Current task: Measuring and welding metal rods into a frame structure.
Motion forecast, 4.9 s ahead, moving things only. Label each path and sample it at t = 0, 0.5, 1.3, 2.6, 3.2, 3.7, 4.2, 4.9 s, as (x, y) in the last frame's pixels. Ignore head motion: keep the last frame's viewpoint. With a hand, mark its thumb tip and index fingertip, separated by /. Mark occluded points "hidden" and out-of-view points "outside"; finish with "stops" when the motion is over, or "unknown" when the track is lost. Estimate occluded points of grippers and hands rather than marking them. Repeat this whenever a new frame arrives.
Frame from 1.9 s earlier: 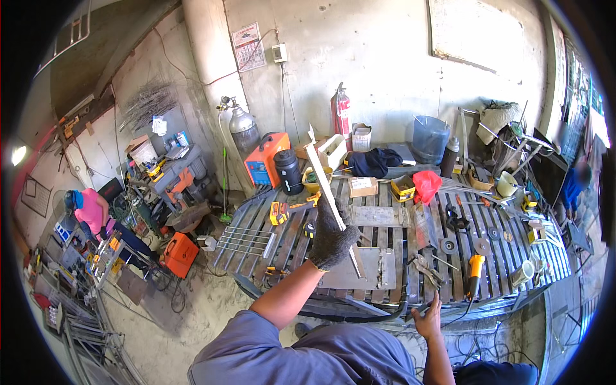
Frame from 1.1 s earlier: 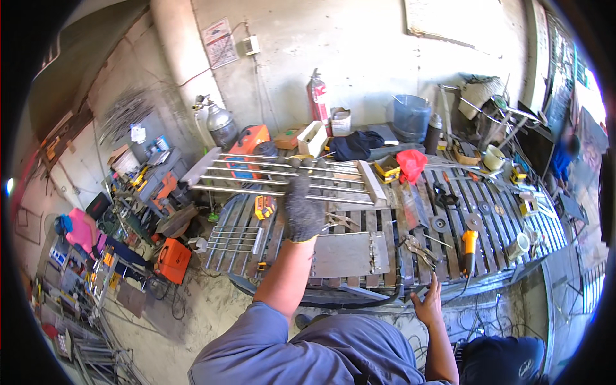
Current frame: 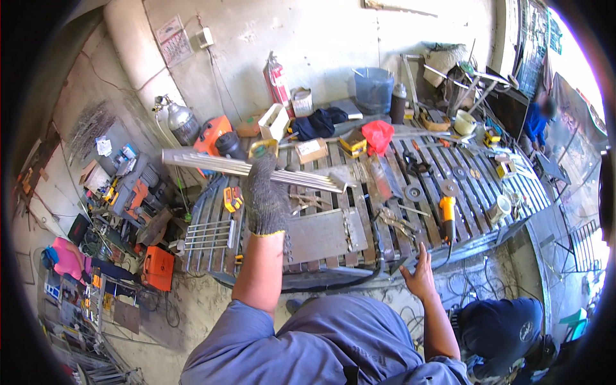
steel rod frame: (258, 171) (310, 224) (321, 244) (301, 217) (191, 256) (198, 275) (267, 255) (213, 255)
left hand: (266, 156)/(264, 149) (309, 246)/(300, 211) (328, 262)/(322, 233) (315, 249)/(282, 221) (180, 263)/(189, 240) (185, 275)/(191, 269) (260, 258)/(264, 250) (215, 259)/(220, 254)
right hand: (400, 269)/(424, 242) (400, 265)/(408, 252) (419, 252)/(422, 256) (342, 251)/(345, 244) (361, 253)/(361, 245) (302, 281)/(306, 267) (324, 229)/(332, 218) (274, 219)/(274, 197)

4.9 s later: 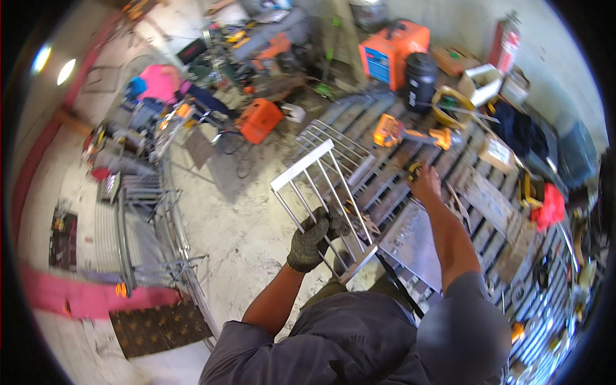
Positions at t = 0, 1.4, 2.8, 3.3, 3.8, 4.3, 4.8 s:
steel rod frame: (324, 210) (306, 313) (352, 371) outside outside (360, 379) (373, 368)
black and yellow tape measure: (415, 172) (273, 379) outside outside outside outside outside
left hand: (323, 220)/(333, 212) (307, 331)/(315, 324) (354, 362)/(371, 366) outside (348, 383)/(367, 384) (365, 366)/(375, 380) (362, 339)/(378, 363)
right hand: (408, 183)/(425, 161) (280, 364)/(308, 347) outside outside outside outside outside

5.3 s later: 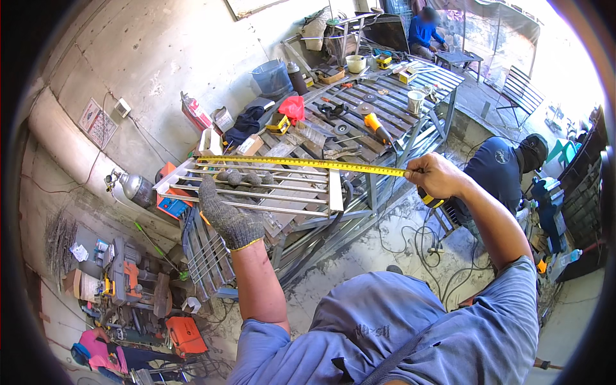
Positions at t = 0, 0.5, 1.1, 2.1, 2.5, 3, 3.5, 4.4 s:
steel rod frame: (256, 187) (257, 188) (266, 187) (256, 201) (255, 199) (255, 199) (271, 241) (288, 223)
black and yellow tape measure: (430, 196) (434, 197) (439, 202) (434, 216) (436, 218) (433, 216) (426, 268) (390, 167)
left hand: (203, 177)/(223, 174) (201, 178)/(224, 175) (216, 173)/(240, 176) (215, 198)/(227, 182) (210, 197)/(224, 178) (211, 196)/(227, 182) (242, 242)/(253, 235) (276, 229)/(285, 231)
right hand: (407, 175)/(416, 181) (410, 176)/(417, 183) (419, 181)/(429, 186) (414, 199)/(423, 204) (412, 199)/(421, 206) (409, 199)/(416, 204) (415, 248)/(414, 249) (388, 166)/(385, 158)

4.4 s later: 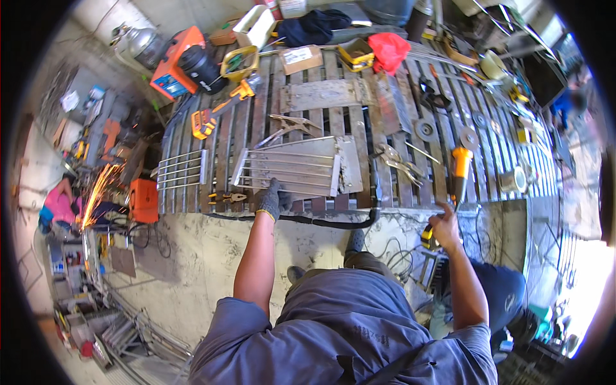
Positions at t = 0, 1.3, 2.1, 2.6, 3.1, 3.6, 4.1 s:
steel rod frame: (288, 172) (280, 169) (275, 165) stops
black and yellow tape measure: (430, 236) (433, 151) stops
TIG welding torch with pink nozzle: (375, 188) (394, 195) (444, 237) (398, 199) (350, 177) (267, 183) (302, 183)
long black torch back cap: hidden hidden (468, 229) (422, 167) (367, 134) (246, 138) hidden
left hand: (269, 177)/(277, 186) (251, 176)/(249, 176) (191, 77)/(196, 83) (195, 81)/(193, 82) (206, 82)/(199, 90) (227, 149)/(242, 151) (261, 155)/(269, 150)
right hand: (431, 217)/(436, 202) (384, 196)/(394, 193) (425, 243)/(433, 245) (361, 217)/(380, 211) (295, 196)/(340, 178) (254, 208)/(268, 168) (298, 211)/(315, 166)

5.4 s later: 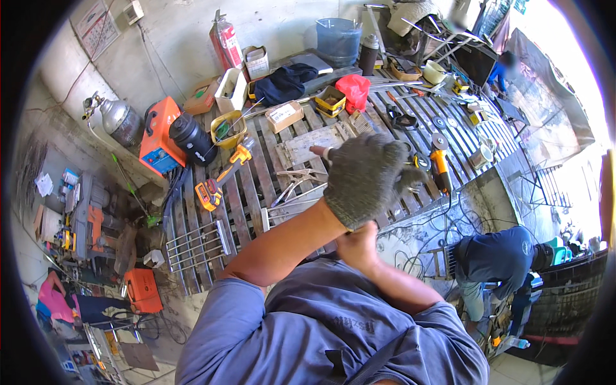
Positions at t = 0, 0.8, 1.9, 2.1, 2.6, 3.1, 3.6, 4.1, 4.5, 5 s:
TIG welding torch with pink nozzle: (354, 183) (368, 180) (339, 178) (343, 182) (347, 196) (343, 193) (377, 177) (343, 188) (354, 190) (337, 195)
long black torch back cap: hidden hidden (349, 148) (358, 147) (364, 158) (361, 159) (408, 144) (360, 150) (356, 150) (351, 151)
left hand: (422, 175)/(396, 158) (398, 172)/(396, 153) (331, 164)/(340, 163) (342, 174)/(347, 171) (332, 173)/(324, 158) (339, 167)/(340, 154) (343, 212)/(310, 178) (363, 199)/(334, 167) (364, 205)/(335, 167) (329, 172)/(339, 181)
right hand: (327, 227)/(331, 214) (371, 222)/(366, 217) (345, 202)/(357, 207) (357, 198)/(356, 205) (358, 210)/(364, 211) (341, 212)/(354, 216) (382, 193)/(374, 197) (354, 208)/(352, 214) (374, 210)/(351, 206) (350, 208)/(345, 214)

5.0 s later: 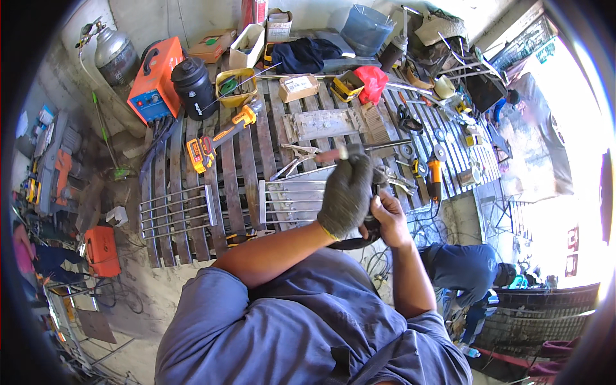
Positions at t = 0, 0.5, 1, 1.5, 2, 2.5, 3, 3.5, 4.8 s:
TIG welding torch with pink nozzle: (364, 183) (376, 209) (376, 205) (377, 205) (372, 197) (369, 191) (367, 189) (361, 187) (360, 189)
long black torch back cap: (389, 144) (405, 214) (407, 211) (401, 211) (406, 207) (413, 209) (410, 208) (422, 217) (438, 218)
left hand: (367, 159)/(371, 170) (385, 211)/(386, 214) (385, 207)/(386, 217) (387, 207)/(387, 214) (381, 201)/(381, 209) (379, 195)/(379, 200) (378, 191)/(378, 193) (375, 190)/(372, 195) (370, 196)/(370, 195)
right hand: (372, 199)/(363, 203) (408, 201)/(419, 216) (408, 212)/(416, 217) (409, 217)/(408, 223) (410, 209)/(409, 209) (414, 214)/(419, 212) (412, 214)/(416, 215) (425, 222)/(429, 221) (400, 215)/(429, 216)

